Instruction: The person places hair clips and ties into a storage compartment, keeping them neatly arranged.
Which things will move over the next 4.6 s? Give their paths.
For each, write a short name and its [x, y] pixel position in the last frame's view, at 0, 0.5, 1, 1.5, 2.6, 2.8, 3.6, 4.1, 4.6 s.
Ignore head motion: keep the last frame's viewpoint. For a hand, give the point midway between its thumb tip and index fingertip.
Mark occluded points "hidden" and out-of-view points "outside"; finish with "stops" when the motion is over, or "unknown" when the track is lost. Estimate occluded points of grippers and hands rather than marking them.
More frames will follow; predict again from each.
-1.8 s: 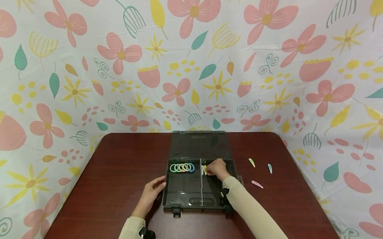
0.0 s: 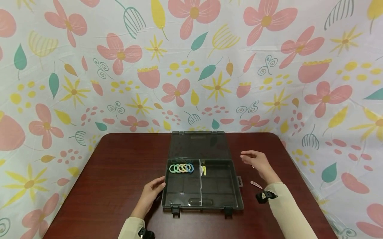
pink hair clip: [256, 185] [256, 185] [256, 185] [255, 184] [251, 173] [247, 167] [227, 158] [213, 160] [208, 167]
right hand: [248, 154] [261, 167] [262, 179] [262, 183] [258, 172] [253, 166] [234, 157] [220, 159] [215, 166]

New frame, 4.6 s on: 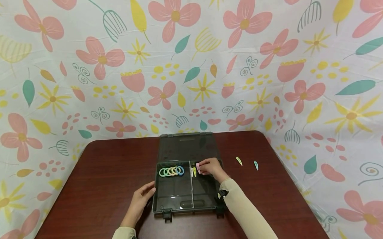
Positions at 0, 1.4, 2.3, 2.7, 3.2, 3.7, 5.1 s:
right hand: [204, 166] [204, 170] [205, 170] [207, 166] [223, 151] [240, 148] [245, 159]

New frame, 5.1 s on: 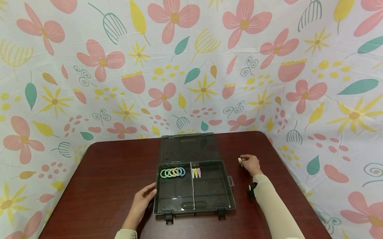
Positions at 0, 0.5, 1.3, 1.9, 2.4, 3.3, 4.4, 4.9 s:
light green hair clip: [241, 161] [240, 162] [235, 158] [228, 153] [216, 154] [203, 166] [203, 172] [202, 172]
right hand: [247, 160] [247, 159] [243, 156] [236, 151] [224, 153] [210, 164] [209, 170] [209, 171]

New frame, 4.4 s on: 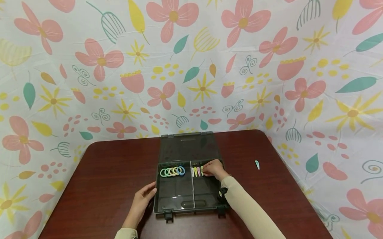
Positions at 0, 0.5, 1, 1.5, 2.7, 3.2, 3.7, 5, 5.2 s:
light blue hair clip: [257, 165] [257, 165] [257, 165] [257, 165] [257, 165] [257, 165] [258, 164] [248, 161] [244, 159]
right hand: [208, 169] [208, 170] [208, 170] [209, 170] [245, 151] [262, 154] [265, 161] [254, 159] [251, 157]

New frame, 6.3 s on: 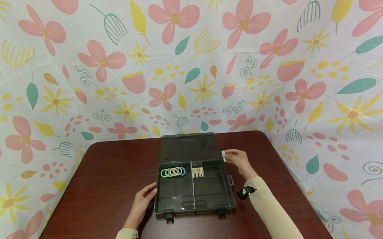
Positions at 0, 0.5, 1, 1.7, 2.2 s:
light blue hair clip: [224, 156] [212, 161] [205, 168] [205, 171] [205, 172]
right hand: [231, 153] [218, 159] [212, 166] [212, 170] [212, 169]

